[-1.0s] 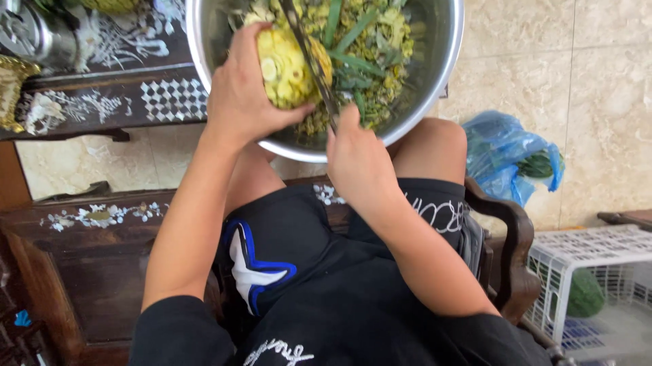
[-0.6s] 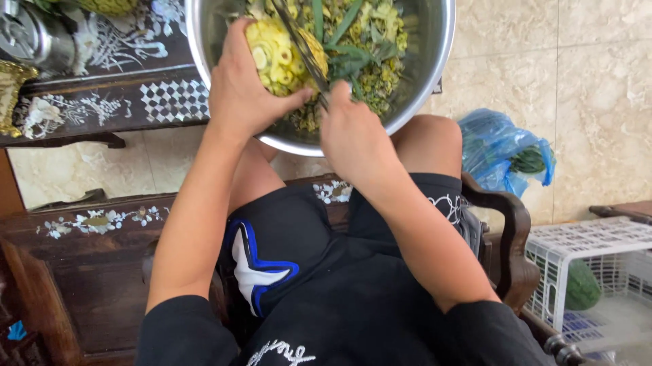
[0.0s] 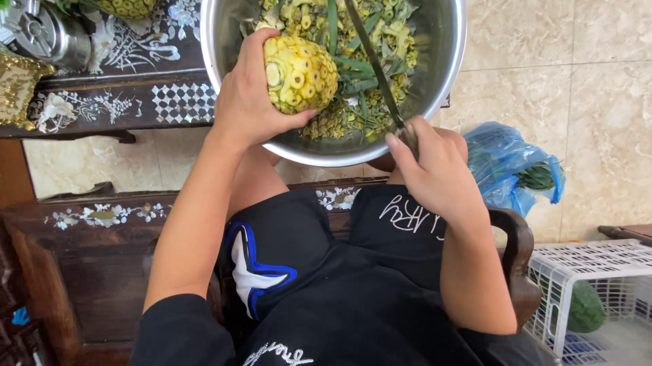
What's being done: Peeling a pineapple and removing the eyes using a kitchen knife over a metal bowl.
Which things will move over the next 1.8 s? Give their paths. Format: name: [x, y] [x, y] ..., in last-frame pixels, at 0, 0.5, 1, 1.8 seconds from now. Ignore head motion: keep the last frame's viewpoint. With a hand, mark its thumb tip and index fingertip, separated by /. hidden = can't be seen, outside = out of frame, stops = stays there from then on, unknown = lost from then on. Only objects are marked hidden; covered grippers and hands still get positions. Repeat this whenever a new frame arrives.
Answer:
peeled pineapple: [297, 74] [314, 81] [315, 71] [259, 72]
kitchen knife: [379, 73] [388, 90] [389, 85] [386, 105]
left hand: [312, 112]/[273, 32] [295, 119]/[314, 41] [308, 112]/[306, 32] [270, 114]/[229, 38]
right hand: [388, 138]/[403, 135] [390, 156]/[395, 154] [390, 156]/[395, 148] [383, 176]/[391, 168]

